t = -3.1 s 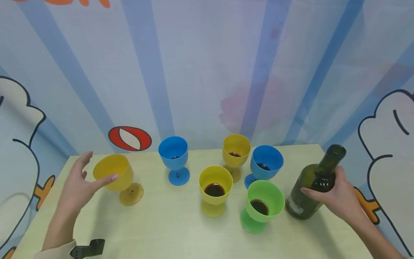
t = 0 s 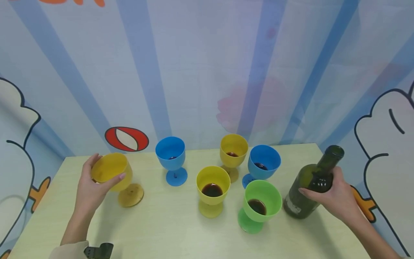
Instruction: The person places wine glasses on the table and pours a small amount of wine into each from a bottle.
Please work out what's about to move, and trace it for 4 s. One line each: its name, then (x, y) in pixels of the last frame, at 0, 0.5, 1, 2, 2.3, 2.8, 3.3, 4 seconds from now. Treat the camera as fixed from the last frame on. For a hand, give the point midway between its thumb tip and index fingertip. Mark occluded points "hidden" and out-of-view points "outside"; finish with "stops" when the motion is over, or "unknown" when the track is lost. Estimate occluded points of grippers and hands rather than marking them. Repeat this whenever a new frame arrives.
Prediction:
yellow plastic goblet: (116, 178) (122, 177) (132, 179) (154, 183) (158, 183) (163, 182) (167, 182) (170, 183)
dark green wine bottle: (310, 187) (310, 187) (310, 188) (310, 188) (310, 188) (308, 188) (306, 187) (313, 177)
left hand: (116, 161) (123, 159) (135, 163) (158, 167) (163, 167) (167, 166) (173, 166) (176, 166)
right hand: (304, 174) (304, 174) (304, 174) (304, 175) (304, 174) (301, 174) (298, 175) (303, 165)

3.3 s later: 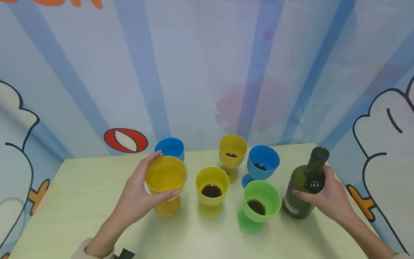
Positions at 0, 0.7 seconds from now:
dark green wine bottle: (305, 187) (312, 177)
right hand: (297, 174) (302, 165)

